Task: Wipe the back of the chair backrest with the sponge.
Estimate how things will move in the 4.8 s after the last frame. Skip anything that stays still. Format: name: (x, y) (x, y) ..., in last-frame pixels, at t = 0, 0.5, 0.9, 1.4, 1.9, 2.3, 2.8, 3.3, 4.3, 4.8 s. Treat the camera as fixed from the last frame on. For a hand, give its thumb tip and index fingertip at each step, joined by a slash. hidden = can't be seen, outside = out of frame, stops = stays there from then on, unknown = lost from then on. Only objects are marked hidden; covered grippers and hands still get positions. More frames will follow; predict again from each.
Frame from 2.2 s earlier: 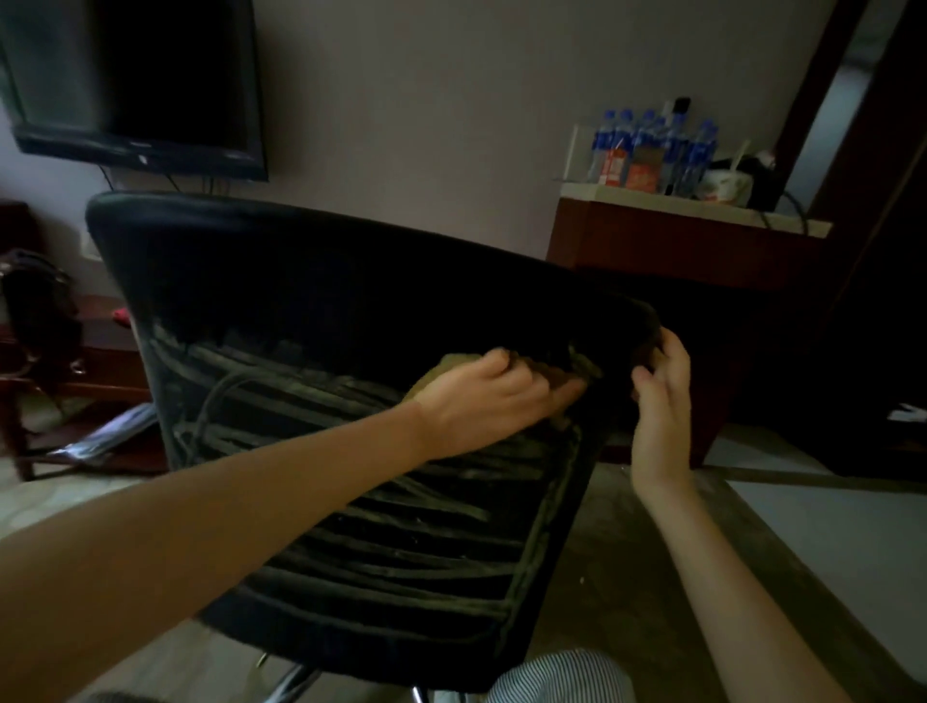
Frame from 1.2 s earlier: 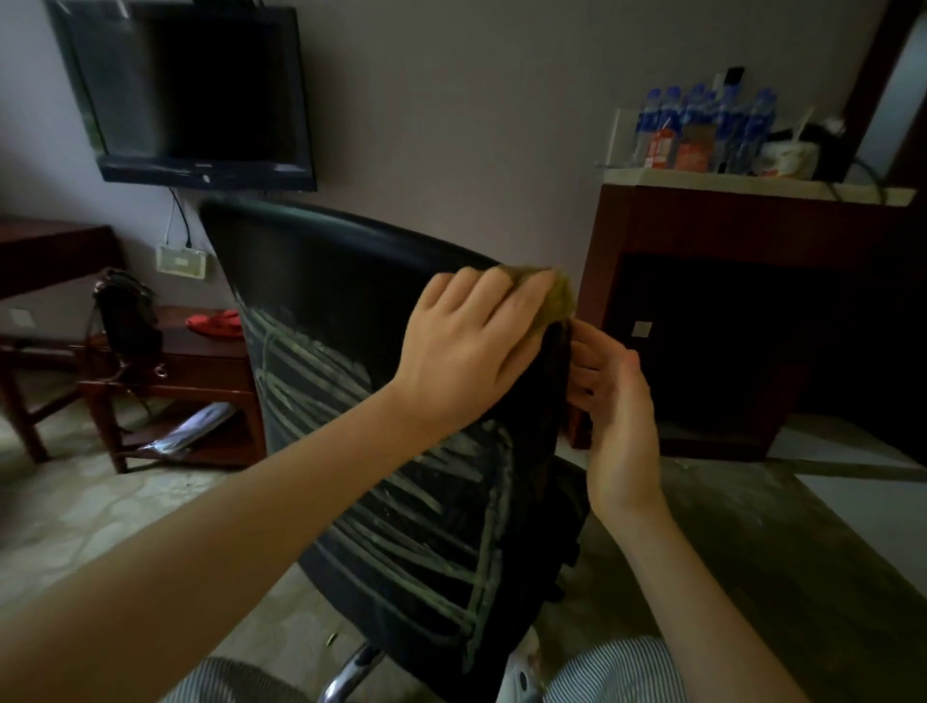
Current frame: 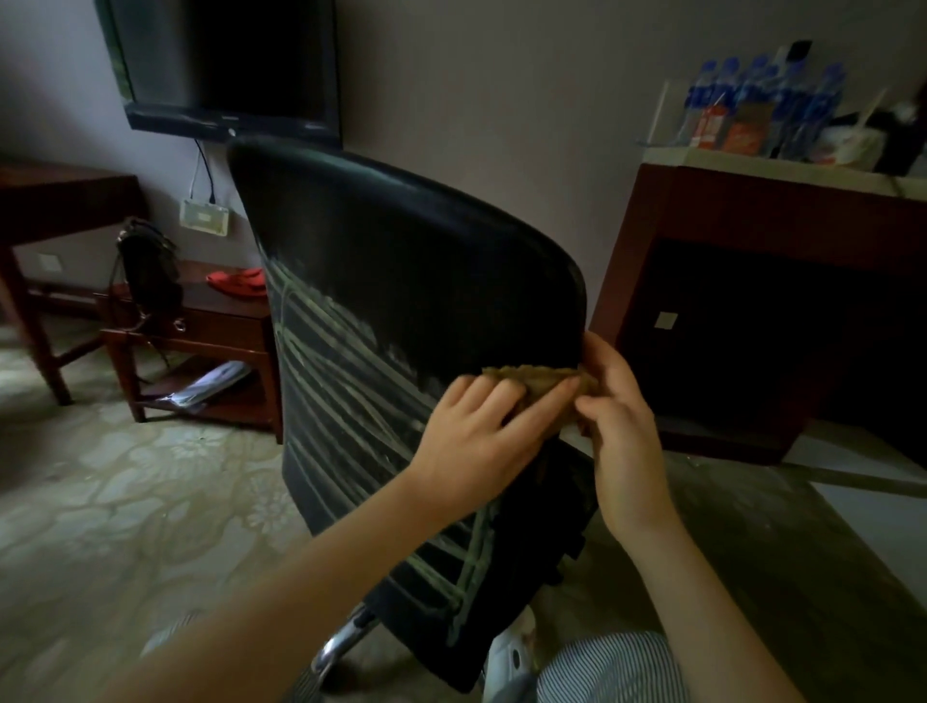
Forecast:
olive-yellow sponge cloth: (536, 386) (463, 494) (488, 483) (480, 541) (475, 543) (426, 415) (464, 394) (383, 450) (366, 518) (353, 411)
black swivel office chair: (420, 391) (411, 377) (411, 377) (411, 377) (411, 377) (419, 370) (405, 367) (378, 383) (359, 394) (377, 379)
left hand: (547, 413)/(569, 368) (471, 394)/(481, 384) (481, 401)/(512, 405) (436, 431)/(447, 428) (486, 508)/(493, 492) (420, 380)/(374, 363) (485, 387)/(442, 343) (367, 433)/(349, 396) (353, 489)/(339, 464) (355, 395)/(339, 367)
right hand: (572, 385)/(565, 333) (534, 470)/(548, 432) (489, 457)/(494, 450) (512, 455)/(513, 463) (499, 445)/(490, 445) (564, 380)/(554, 351) (526, 386)/(497, 381) (406, 382)/(402, 363) (370, 411)/(386, 356) (390, 461)/(393, 423)

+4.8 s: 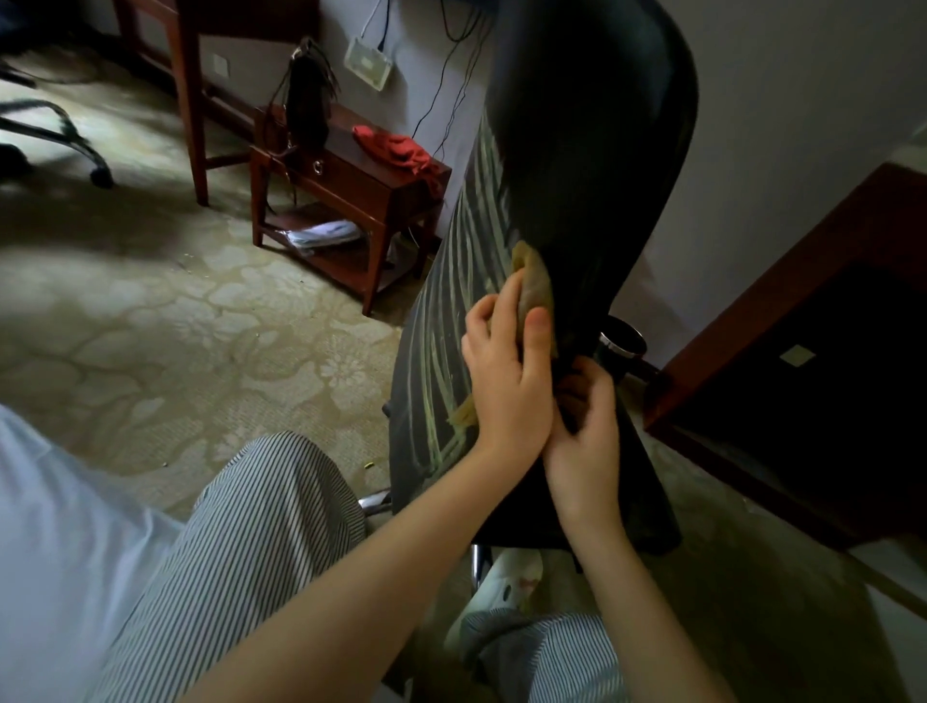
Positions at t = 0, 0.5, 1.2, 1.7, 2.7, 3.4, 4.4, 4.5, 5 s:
olive-yellow sponge cloth: (521, 322) (454, 422) (462, 428) (409, 543) (493, 420) (430, 507) (502, 410) (494, 415) (433, 464)
black swivel office chair: (543, 297) (542, 299) (537, 302) (542, 310) (557, 308) (566, 312) (564, 314) (564, 315) (558, 335)
left hand: (537, 306)/(520, 268) (459, 425)/(453, 395) (466, 433)/(461, 402) (395, 502)/(388, 498) (503, 425)/(499, 384) (426, 487)/(413, 474) (510, 421)/(510, 381) (502, 426)/(498, 389) (429, 452)/(422, 436)
right hand: (534, 389)/(563, 353) (509, 401)/(561, 364) (494, 430)/(545, 398) (477, 459)/(529, 425) (520, 464)/(547, 412) (552, 508)/(514, 454) (566, 513)/(532, 462) (564, 516)/(528, 459) (559, 503)/(520, 465)

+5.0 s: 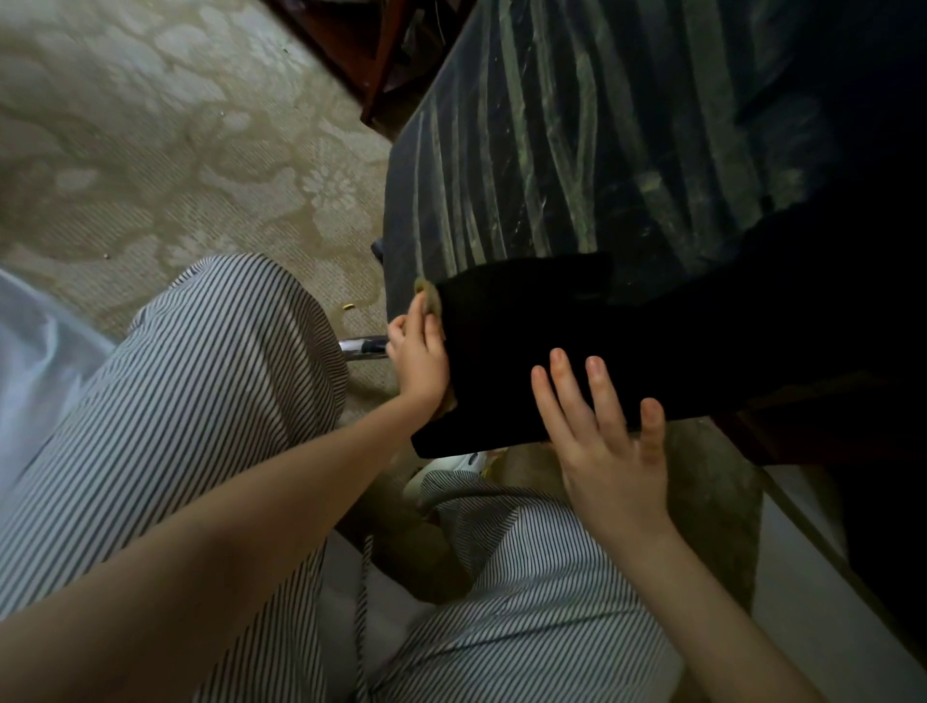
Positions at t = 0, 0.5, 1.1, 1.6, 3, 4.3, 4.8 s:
olive-yellow sponge cloth: (432, 330) (434, 358) (580, 313) (487, 345) (613, 305) (445, 369) (615, 274)
black swivel office chair: (666, 203) (669, 196) (718, 226) (678, 235) (715, 261) (686, 246) (717, 237)
left hand: (430, 317)/(423, 295) (428, 328)/(412, 315) (605, 332)/(595, 263) (489, 332)/(481, 286) (623, 340)/(636, 281) (451, 347)/(415, 316) (626, 307)/(644, 247)
right hand: (589, 421)/(554, 366) (605, 426)/(563, 372) (581, 456)/(584, 426) (564, 389)/(565, 332) (593, 430)/(597, 388) (569, 355)/(564, 297) (582, 367)/(618, 315)

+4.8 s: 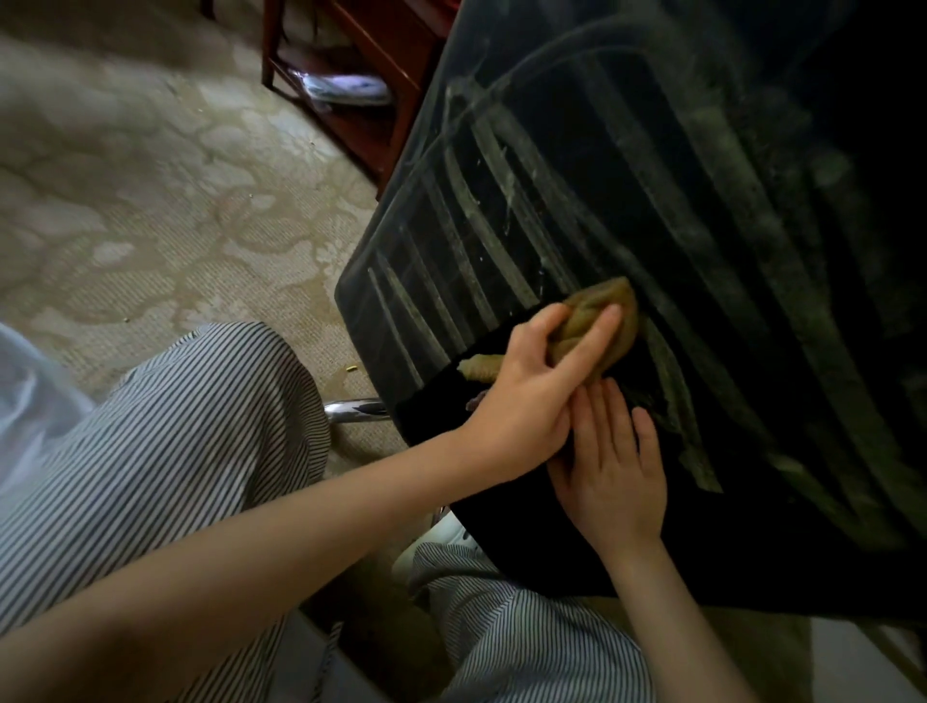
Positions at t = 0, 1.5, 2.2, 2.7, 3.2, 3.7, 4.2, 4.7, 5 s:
olive-yellow sponge cloth: (579, 333) (416, 443) (458, 346) (537, 263) (515, 270) (418, 338) (394, 405) (429, 308) (477, 252)
black swivel office chair: (681, 297) (645, 318) (645, 313) (651, 299) (669, 285) (632, 286) (629, 282) (638, 275) (651, 280)
left hand: (592, 367)/(606, 306) (401, 404)/(374, 407) (474, 334)/(444, 299) (545, 287)/(543, 225) (534, 285)/(517, 234) (415, 321)/(391, 296) (377, 376)/(362, 373) (438, 289)/(414, 265) (494, 261)/(478, 214)
right hand: (556, 430)/(585, 375) (521, 391)/(511, 339) (514, 383)/(507, 333) (548, 366)/(549, 336) (553, 337)/(546, 312) (520, 338)/(518, 306) (517, 331)/(515, 303) (511, 325)/(511, 296) (508, 324)/(513, 294)

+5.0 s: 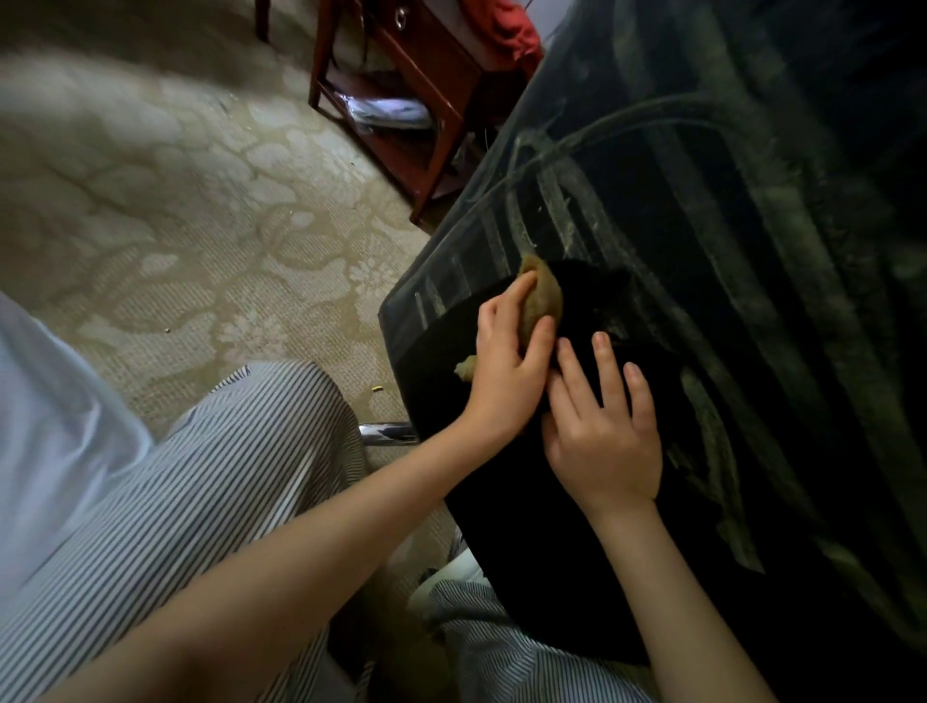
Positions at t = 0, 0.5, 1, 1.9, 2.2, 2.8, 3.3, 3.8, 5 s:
olive-yellow sponge cloth: (529, 309) (527, 305) (489, 314) (410, 405) (429, 363) (517, 265) (502, 314) (429, 388) (489, 303)
black swivel office chair: (710, 355) (736, 368) (702, 350) (687, 341) (690, 341) (698, 341) (708, 364) (693, 356) (696, 351)
left hand: (545, 320)/(531, 271) (551, 317)/(532, 256) (505, 325)/(489, 272) (391, 376)/(378, 371) (422, 338)/(409, 320) (534, 294)/(537, 232) (531, 331)/(514, 284) (429, 377)/(405, 346) (510, 314)/(486, 261)
right hand: (557, 385)/(562, 353) (578, 422)/(577, 388) (539, 349)/(534, 303) (531, 351)/(534, 313) (532, 350)/(535, 313) (529, 366)/(541, 333) (551, 397)/(534, 364) (526, 369)/(519, 325) (520, 344)/(524, 296)

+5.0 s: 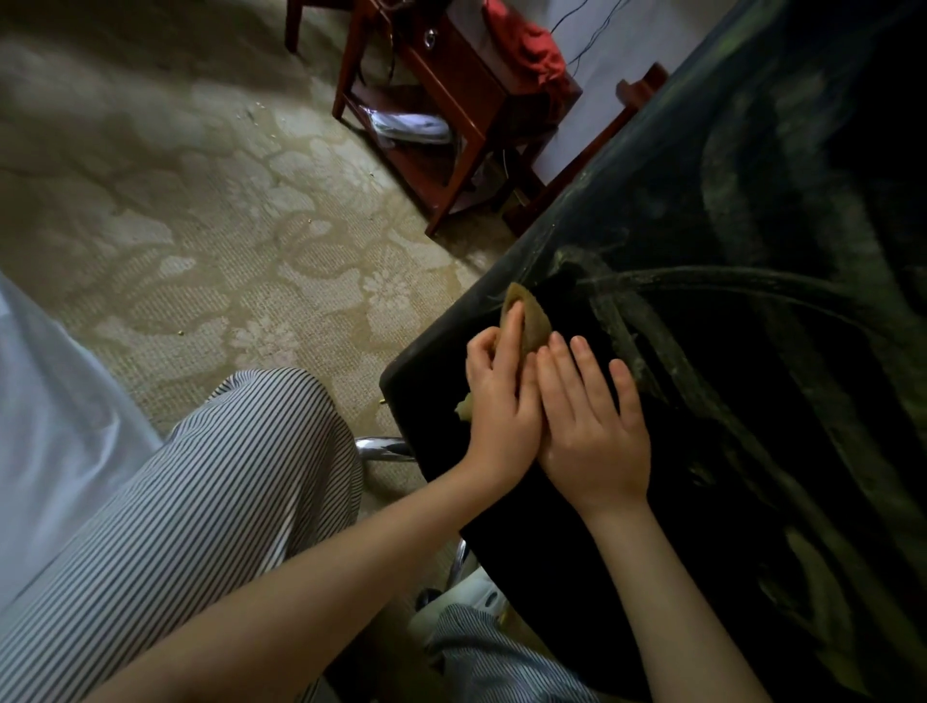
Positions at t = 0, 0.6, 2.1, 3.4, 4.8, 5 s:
olive-yellow sponge cloth: (519, 341) (432, 381) (541, 230) (685, 303) (728, 84) (739, 21)
black swivel office chair: (731, 406) (710, 392) (787, 369) (900, 391) (917, 445) (908, 437)
left hand: (539, 353)/(518, 299) (418, 347)/(407, 324) (556, 209)/(542, 168) (704, 343)/(742, 266) (763, 84)/outside outside
right hand: (548, 384)/(554, 336) (547, 388)/(543, 343) (592, 413)/(594, 359) (707, 450)/(714, 379) (742, 482)/(735, 417) (740, 479)/(735, 413)

